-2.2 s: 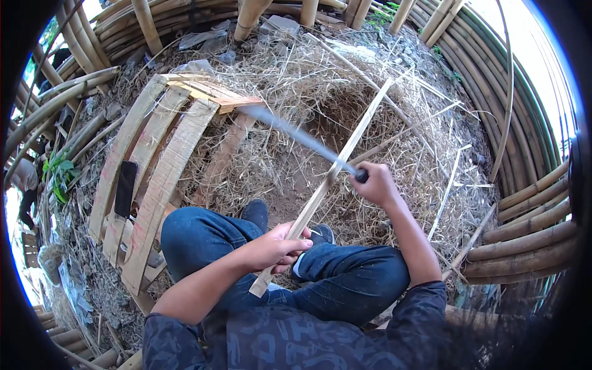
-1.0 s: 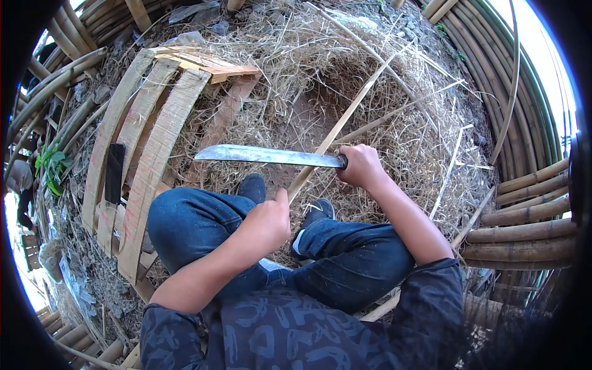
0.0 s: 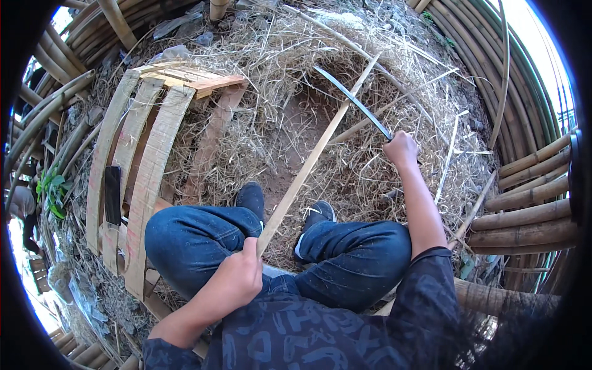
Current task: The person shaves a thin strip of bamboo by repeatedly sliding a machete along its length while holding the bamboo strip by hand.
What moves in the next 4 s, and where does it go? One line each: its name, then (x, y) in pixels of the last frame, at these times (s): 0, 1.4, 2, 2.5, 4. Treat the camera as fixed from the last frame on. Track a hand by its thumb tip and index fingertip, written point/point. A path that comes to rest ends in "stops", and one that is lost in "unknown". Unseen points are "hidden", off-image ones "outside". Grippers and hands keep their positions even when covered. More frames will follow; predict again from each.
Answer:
machete with black handle: (359, 105) (378, 125) (365, 152) (232, 262) (326, 225)
thin bamboo strip: (313, 159) (286, 200) (305, 222) (302, 242) (343, 277)
left hand: (259, 259)/(255, 247) (241, 310)/(254, 288) (297, 294)/(300, 279) (297, 317)/(293, 300) (282, 326)/(288, 314)
right hand: (389, 144)/(396, 143) (398, 157)/(406, 157) (383, 231)/(394, 225) (305, 287)/(308, 274) (338, 312)/(351, 306)

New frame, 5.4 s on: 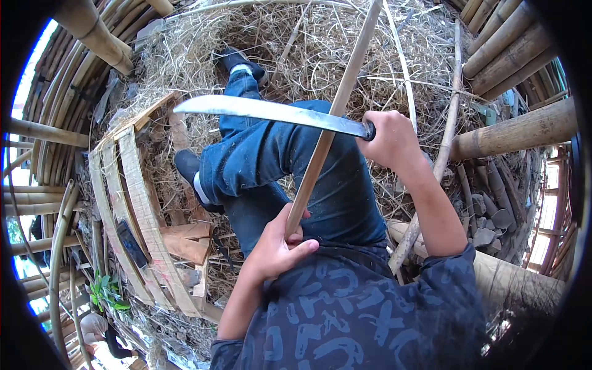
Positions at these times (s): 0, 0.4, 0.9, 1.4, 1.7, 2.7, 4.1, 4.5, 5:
machete with black handle: (287, 114) (289, 105) (379, 11) (286, 86) (271, 119) (353, 31) (277, 97) (347, 18) (336, 37)
thin bamboo strip: (333, 122) (337, 100) (345, 96) (330, 107) (328, 104) (339, 83) (316, 80) (303, 91) (304, 93)
left hand: (315, 236)/(308, 216) (307, 220)/(308, 217) (295, 218)/(302, 217) (291, 209)/(300, 213) (286, 219)/(293, 219) (291, 226)/(297, 227) (299, 199)/(305, 219) (284, 217)/(289, 236) (279, 213)/(282, 233)
right hand: (360, 134)/(368, 128) (364, 113)/(371, 108) (407, 52)/(414, 53) (351, 127)/(358, 120) (354, 127)/(361, 119) (379, 81)/(386, 81) (354, 94)/(361, 89) (390, 57)/(396, 58) (383, 85)/(388, 84)

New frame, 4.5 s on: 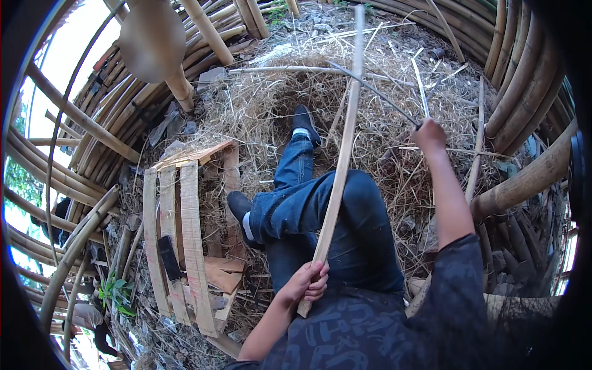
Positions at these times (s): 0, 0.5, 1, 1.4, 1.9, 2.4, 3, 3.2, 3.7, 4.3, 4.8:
machete with black handle: (381, 95) (372, 113) (326, 183) (328, 197) (324, 185) (333, 173) (344, 159) (318, 179) (300, 251) (300, 256) (304, 252)
thin bamboo strip: (344, 159) (345, 161) (349, 163) (364, 176) (345, 172) (348, 185) (350, 187) (344, 200) (350, 195) (348, 211) (349, 209)
left hand: (318, 257)/(320, 273) (315, 253)/(314, 270) (316, 266)/(312, 275) (321, 269)/(318, 278) (318, 255)/(317, 266) (314, 268)/(312, 278) (306, 264)/(292, 269) (307, 266)/(287, 266) (322, 268)/(314, 274) (327, 280)/(317, 281) (326, 280)/(315, 282)
right hand: (415, 129)/(419, 129) (407, 155)/(411, 153) (383, 188)/(389, 179) (380, 199)/(387, 195) (368, 185)/(372, 179) (404, 137)/(410, 140) (365, 198)/(372, 201) (356, 203)/(364, 202) (346, 251)/(352, 240) (349, 252)/(354, 246) (356, 247)/(361, 243)

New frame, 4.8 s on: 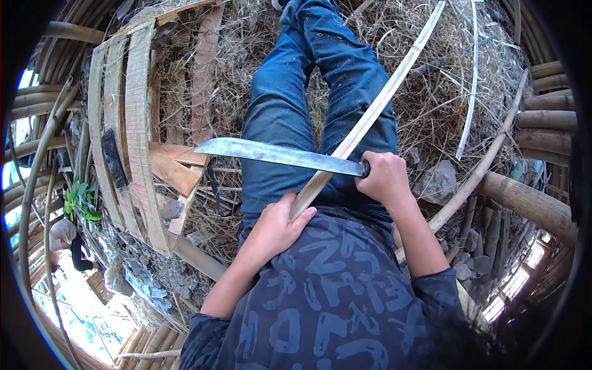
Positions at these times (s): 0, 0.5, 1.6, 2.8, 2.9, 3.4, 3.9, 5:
machete with black handle: (289, 156) (298, 156) (290, 147) (259, 188) (262, 177) (268, 145) (233, 167) (258, 179)
thin bamboo strip: (368, 118) (366, 119) (365, 103) (323, 94) (326, 90) (320, 108) (336, 116) (348, 100)
left hand: (313, 209)/(296, 205) (311, 206)/(295, 205) (292, 213)/(274, 215) (252, 237)/(239, 238) (262, 229)/(250, 229) (272, 235)/(272, 230) (308, 231)/(300, 237) (315, 222)/(304, 219)
right hand: (360, 171)/(368, 167) (369, 166)/(375, 160) (355, 167)/(365, 159) (318, 188)/(325, 175) (324, 182)/(332, 171) (336, 174)/(345, 164) (318, 197)/(319, 179) (342, 171)/(348, 162)

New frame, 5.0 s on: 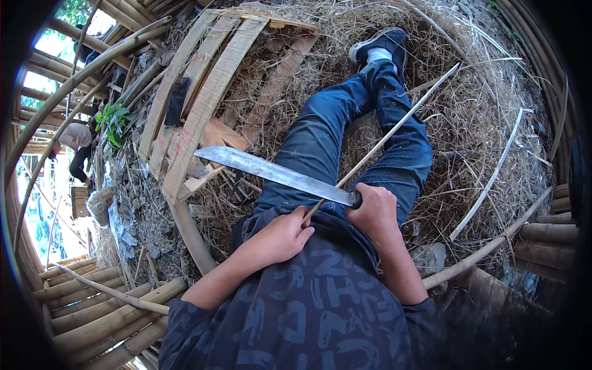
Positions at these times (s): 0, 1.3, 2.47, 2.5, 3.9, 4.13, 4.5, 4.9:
machete with black handle: (285, 177) (273, 176) (300, 170) (314, 156) (372, 128) (356, 141) (336, 147) (385, 124)
thin bamboo strip: (377, 147) (374, 143) (377, 134) (377, 134) (368, 132) (369, 134) (364, 132) (364, 129)
left hand: (312, 229)/(304, 224) (312, 212)/(307, 215) (300, 214)/(297, 217) (298, 214)/(295, 218) (265, 206)/(259, 215) (266, 207)/(260, 217) (261, 205)/(254, 215) (255, 210)/(249, 220)
right hand: (351, 202)/(358, 197) (335, 208)/(343, 201) (343, 198)/(361, 190) (354, 190)/(372, 186) (388, 160)/(409, 170) (384, 165)/(407, 173) (366, 175)/(390, 182) (397, 154)/(415, 171)

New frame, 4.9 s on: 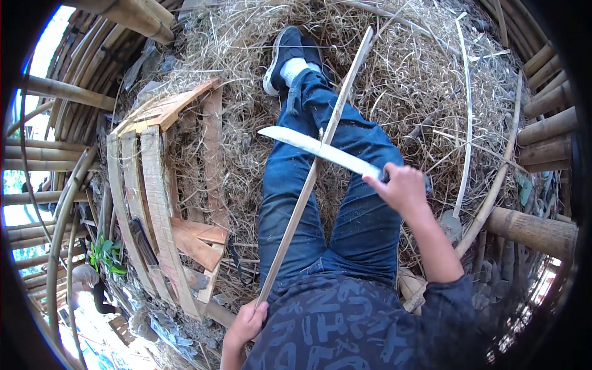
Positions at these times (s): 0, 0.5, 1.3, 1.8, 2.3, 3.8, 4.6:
machete with black handle: (333, 154) (338, 148) (316, 175) (332, 136) (290, 201) (347, 118) (309, 206)
thin bamboo strip: (316, 166) (318, 163) (318, 166) (320, 169) (321, 170) (333, 190) (328, 183)
left hand: (265, 304)/(266, 312) (266, 308)/(268, 313) (268, 309)/(270, 312) (268, 310)/(271, 312) (272, 305)/(272, 311) (302, 296)/(296, 298) (296, 290)/(292, 292)
right hand: (361, 183)/(388, 181) (364, 173)/(391, 172) (354, 185)/(381, 176) (367, 159)/(391, 159) (324, 224)/(349, 216) (367, 167)/(375, 164) (353, 246)/(354, 229)

